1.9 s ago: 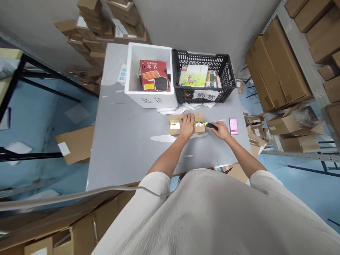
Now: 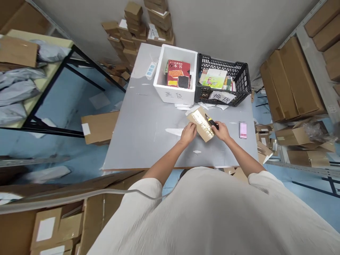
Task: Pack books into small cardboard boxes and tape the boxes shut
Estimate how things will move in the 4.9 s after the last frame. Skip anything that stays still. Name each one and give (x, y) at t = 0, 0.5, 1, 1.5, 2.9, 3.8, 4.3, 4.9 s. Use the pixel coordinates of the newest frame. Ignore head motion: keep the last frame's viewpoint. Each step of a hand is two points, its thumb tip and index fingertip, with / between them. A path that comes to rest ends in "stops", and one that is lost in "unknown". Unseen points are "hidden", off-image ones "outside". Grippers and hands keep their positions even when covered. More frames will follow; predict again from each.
small cardboard box: (201, 124) (206, 125) (204, 125) (198, 126) (196, 129) stops
black and yellow utility knife: (212, 123) (213, 127) (212, 116) (215, 125) (217, 128) (219, 132) (220, 133) (222, 136)
left hand: (195, 128)/(197, 127) (200, 126)/(204, 122) (212, 135)/(209, 123) (204, 135)/(207, 123) (204, 139)/(207, 131) stops
right hand: (212, 126)/(213, 124) (213, 130)/(213, 129) (211, 118)/(212, 116) (214, 125)/(215, 126) (219, 128)/(217, 128) (221, 133)/(220, 134) (221, 135)/(220, 136) (221, 137)/(222, 139)

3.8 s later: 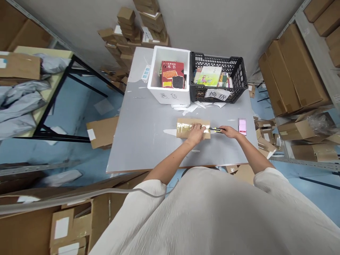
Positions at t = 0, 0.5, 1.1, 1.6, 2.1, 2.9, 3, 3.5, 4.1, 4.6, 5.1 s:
black and yellow utility knife: (217, 130) (217, 131) (220, 134) (220, 135) (222, 128) (222, 127) (220, 128) (215, 132) (219, 130) (227, 124) (228, 128)
left hand: (202, 138)/(205, 130) (202, 138)/(205, 129) (202, 138)/(205, 129) (204, 138)/(206, 127) (206, 137)/(208, 129) (201, 128)/(204, 120) (200, 129)/(205, 119) (202, 127)/(205, 119) (202, 128)/(205, 119) (202, 128)/(204, 120) (199, 131)/(200, 125)
right hand: (219, 131)/(218, 132) (219, 133)/(218, 134) (219, 135)/(220, 137) (220, 135)/(220, 136) (224, 129)/(221, 129) (221, 129)/(219, 128) (221, 131)/(218, 129) (218, 136)/(215, 130) (220, 135)/(218, 129) (224, 130)/(224, 125) (224, 134)/(226, 131)

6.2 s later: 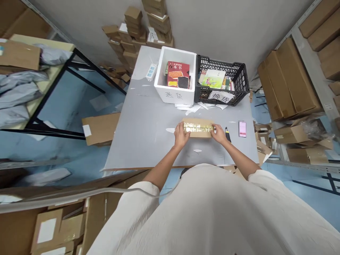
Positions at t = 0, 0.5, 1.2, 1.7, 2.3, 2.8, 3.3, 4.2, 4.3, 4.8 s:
left hand: (189, 132)/(184, 122) (189, 133)/(182, 122) (184, 130)/(185, 132) (188, 142)/(194, 135) (186, 139)/(185, 124) (189, 139)/(189, 119) (189, 141)/(189, 119) (190, 142)/(187, 120) stops
right hand: (211, 131)/(210, 125) (213, 123)/(214, 117) (209, 121)/(207, 118) (207, 128)/(206, 118) (203, 128)/(206, 119) (208, 128)/(210, 117) (217, 130)/(221, 125) (192, 134)/(187, 131) (191, 135)/(187, 133) (191, 136)/(188, 136)

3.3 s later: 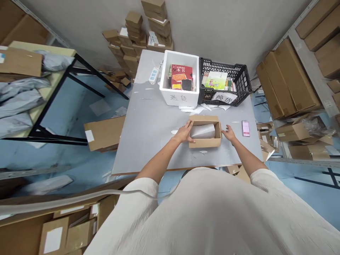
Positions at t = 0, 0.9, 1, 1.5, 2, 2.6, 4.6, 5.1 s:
white foam wrapping sheet: (203, 131) (205, 129) (205, 129) (205, 130) (206, 130) (203, 134) (228, 132) (227, 128)
left hand: (195, 142)/(194, 120) (196, 143)/(192, 122) (196, 143)/(192, 122) (196, 143)/(191, 122) (195, 143)/(192, 122) (195, 144)/(192, 122) (190, 142)/(193, 126) (193, 143)/(195, 137)
right hand: (221, 130)/(225, 125) (197, 135)/(192, 132) (196, 136)/(192, 135) (196, 137)/(193, 137) (196, 136)/(194, 136) (203, 134)/(200, 135) (228, 136)/(232, 134) (218, 137)/(219, 129)

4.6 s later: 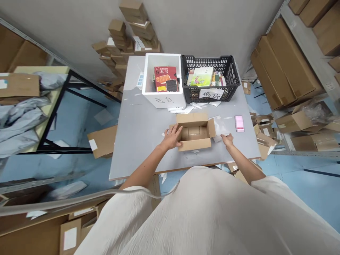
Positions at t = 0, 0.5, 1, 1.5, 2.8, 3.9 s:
small cardboard box: (194, 132) (195, 132) (193, 129) (177, 118) (163, 116) (162, 116)
left hand: (181, 143)/(182, 127) (183, 144)/(186, 137) (182, 141)/(184, 143) (166, 133)/(171, 134) (176, 127)/(182, 124) (206, 141)/(210, 135)
right hand: (221, 133)/(225, 130) (208, 135)/(209, 127) (206, 139)/(207, 139) (192, 129)/(193, 130) (194, 123)/(193, 121) (220, 134)/(215, 131)

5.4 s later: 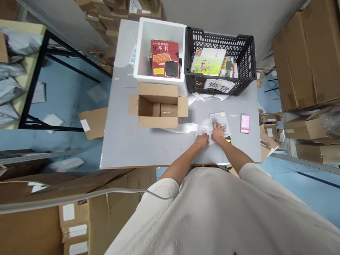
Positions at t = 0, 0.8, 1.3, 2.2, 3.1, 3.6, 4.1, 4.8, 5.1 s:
white foam wrapping sheet: (211, 128) (207, 131) (202, 132) (201, 134) (200, 132) (200, 132) (197, 126) stops
small black 365 book: (220, 125) (215, 118) (211, 126) (212, 127) (211, 127) (209, 129) (210, 128) stops
left hand: (207, 142)/(209, 138) (202, 138)/(199, 129) (198, 140)/(198, 133) (203, 142)/(204, 136) (205, 139)/(203, 127) (200, 135)/(202, 130) (198, 127)/(202, 124) (199, 124)/(202, 119) (197, 119)/(199, 114)
right hand: (213, 135)/(214, 126) (215, 127)/(215, 120) (218, 133)/(218, 125) (224, 132)/(226, 125) (214, 131)/(218, 124) (214, 131)/(215, 129) unknown

